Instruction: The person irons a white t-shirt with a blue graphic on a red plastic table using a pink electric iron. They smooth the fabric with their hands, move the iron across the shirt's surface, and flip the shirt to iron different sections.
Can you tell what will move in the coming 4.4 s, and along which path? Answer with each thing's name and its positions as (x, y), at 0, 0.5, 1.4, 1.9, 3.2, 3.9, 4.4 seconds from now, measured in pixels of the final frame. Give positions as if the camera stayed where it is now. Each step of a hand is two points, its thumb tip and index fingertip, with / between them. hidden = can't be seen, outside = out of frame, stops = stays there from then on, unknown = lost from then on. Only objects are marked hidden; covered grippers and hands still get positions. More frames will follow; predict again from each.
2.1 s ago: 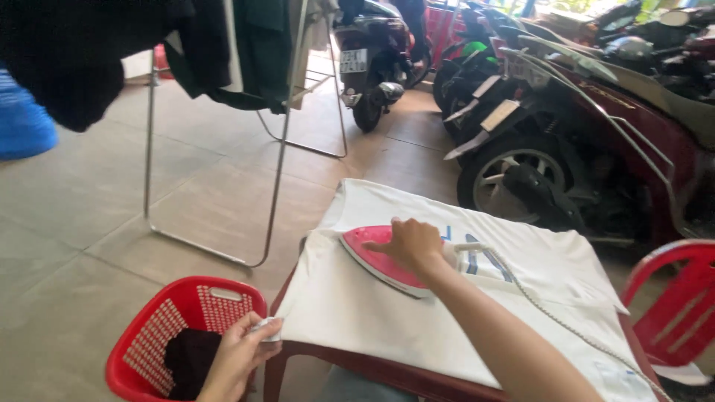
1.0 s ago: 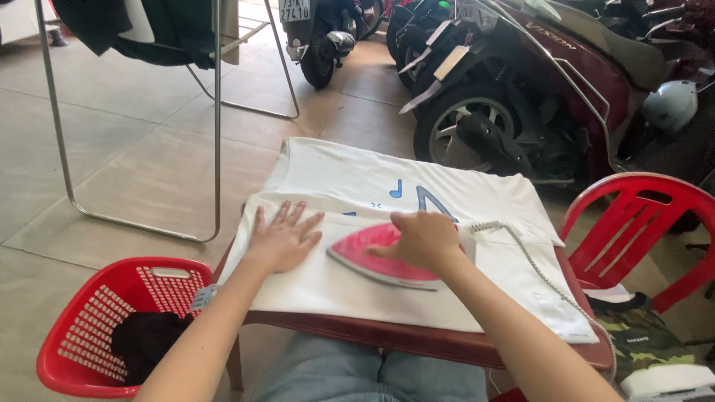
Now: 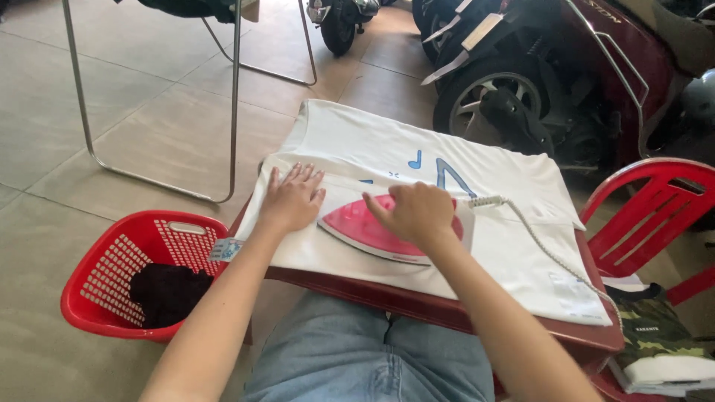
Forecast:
pink and white electric iron: (395, 229) (380, 240) (473, 231) (449, 268) (413, 229) (422, 224) (524, 236)
right hand: (365, 200)/(395, 212) (354, 223)/(379, 217) (444, 195)/(471, 214) (423, 241)/(456, 250) (380, 215)/(415, 217) (389, 221)/(429, 212) (488, 198)/(519, 222)

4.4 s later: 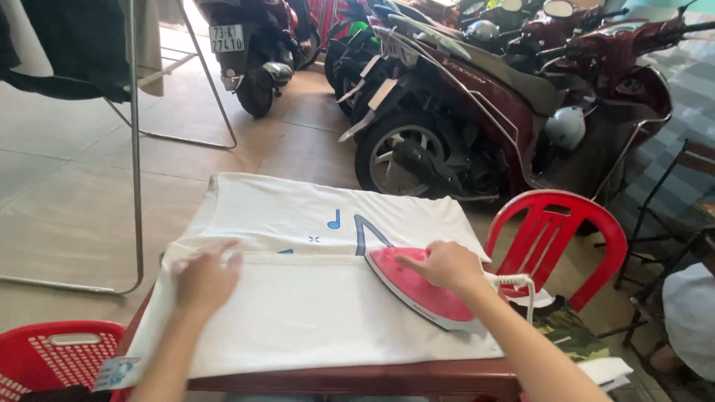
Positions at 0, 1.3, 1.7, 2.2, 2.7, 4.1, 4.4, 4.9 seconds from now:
pink and white electric iron: (430, 286) (433, 338) (432, 356) (417, 285) (420, 299) (430, 360) (482, 308) (468, 324)
left hand: (236, 257)/(236, 242) (332, 294)/(333, 273) (332, 301)/(332, 273) (328, 293)/(331, 270) (325, 291)/(332, 277) stops
right hand: (391, 256)/(425, 271) (409, 324)/(440, 325) (396, 339)/(450, 339) (379, 281)/(422, 279) (391, 290)/(428, 288) (401, 351)/(438, 339) (450, 293)/(482, 299) (444, 317)/(473, 309)

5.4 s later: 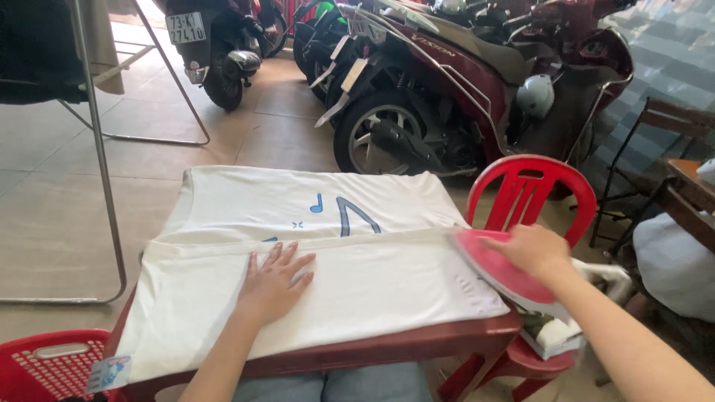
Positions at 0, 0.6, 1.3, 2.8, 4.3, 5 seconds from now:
pink and white electric iron: (514, 269) (443, 275) (517, 276) (517, 276) (447, 222) (519, 196)
white t-shirt with blue graphic: (309, 260) (309, 260) (309, 260) (292, 282) (275, 269) (274, 267)
left hand: (311, 272)/(315, 258) (313, 274)/(314, 256) (311, 272)/(307, 244) (232, 329)/(233, 332) (453, 330)/(472, 330) (469, 238)/(455, 213)
right hand: (476, 242)/(508, 253) (405, 252)/(442, 262) (483, 234)/(518, 261) (486, 230)/(502, 236) (431, 188)/(431, 192) (506, 166)/(527, 183)

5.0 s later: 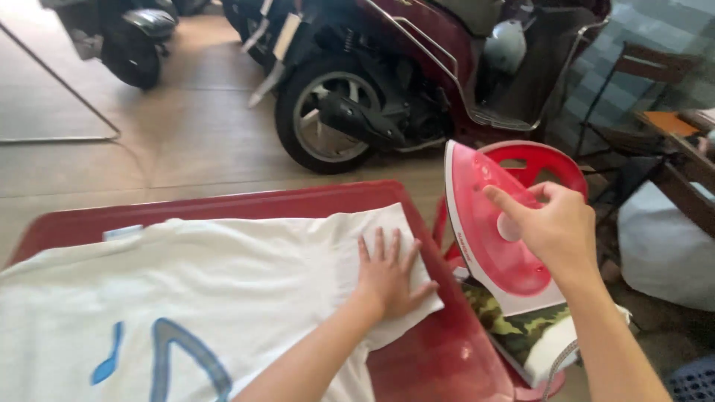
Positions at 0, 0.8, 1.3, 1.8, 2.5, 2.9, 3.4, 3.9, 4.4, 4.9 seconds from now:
pink and white electric iron: (508, 232) (433, 211) (400, 166) (413, 174) (456, 145) (488, 175) (514, 190) (373, 290) (375, 308) (375, 304)
white t-shirt with blue graphic: (195, 324) (217, 327) (217, 314) stops
left hand: (441, 287)/(420, 241) (379, 250)/(381, 222) (342, 235)/(332, 207) (343, 230)/(323, 199) (411, 236)/(400, 210) (427, 251)/(421, 219) (490, 341)/(483, 293) (315, 305)/(300, 270) (326, 337)/(290, 287) (319, 334)/(294, 287)
right hand: (488, 190)/(518, 208) (418, 184)/(442, 195) (411, 167)/(417, 178) (429, 180)/(425, 187) (472, 152)/(463, 168) (508, 181)/(493, 197) (544, 194)/(524, 217) (340, 253)/(358, 226) (343, 266)/(346, 253) (345, 268)/(349, 256)

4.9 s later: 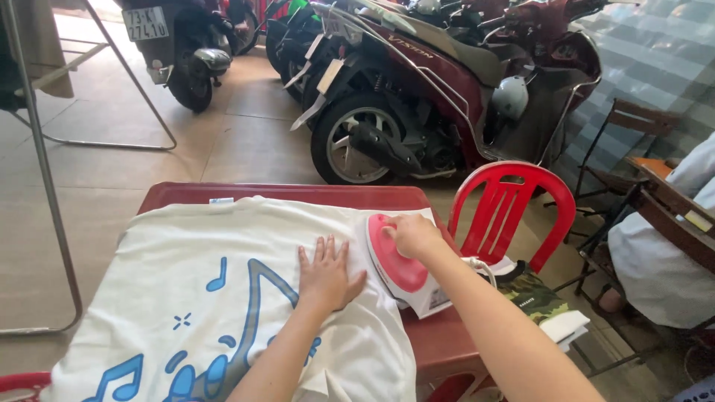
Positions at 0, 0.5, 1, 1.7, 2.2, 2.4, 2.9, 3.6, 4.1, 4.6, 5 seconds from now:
pink and white electric iron: (406, 260) (416, 264) (426, 260) (419, 256) (395, 248) (390, 247) (404, 251) (425, 260) (389, 241) (462, 248) (414, 254)
left hand: (366, 271)/(347, 242) (376, 277)/(355, 248) (379, 279)/(355, 248) (366, 270)/(353, 246) stops
right hand: (386, 229)/(386, 226) (392, 234)/(392, 231) (403, 232)/(405, 227) (396, 220)/(398, 213) (375, 216)/(381, 212) (372, 218)/(377, 212) (390, 223)/(392, 219) (404, 227)/(406, 225) (373, 213)/(383, 206) (446, 215)/(449, 214) (394, 221)/(394, 218)

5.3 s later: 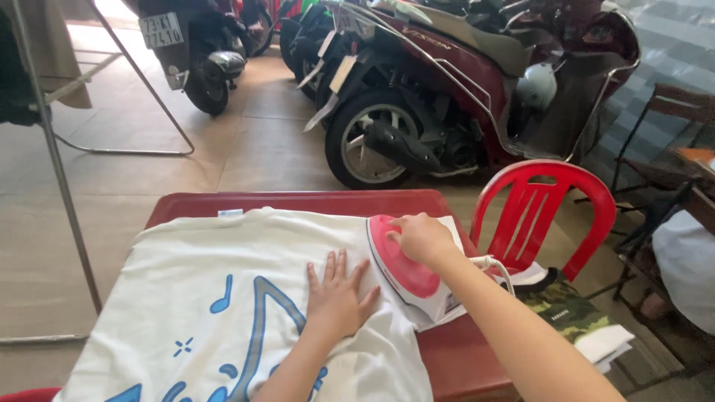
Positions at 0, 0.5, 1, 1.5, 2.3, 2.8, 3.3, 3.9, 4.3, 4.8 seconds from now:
pink and white electric iron: (409, 265) (429, 257) (475, 263) (424, 285) (435, 281) (406, 254) (444, 277) (432, 277) (412, 253) (489, 274)
right hand: (387, 232)/(388, 223) (409, 223)/(421, 219) (451, 226)/(451, 219) (401, 251)/(403, 243) (407, 244)/(409, 239) (388, 228)/(392, 220) (423, 245)/(426, 242) (409, 242)/(407, 233) (393, 221)/(404, 214) (472, 236)/(480, 233)

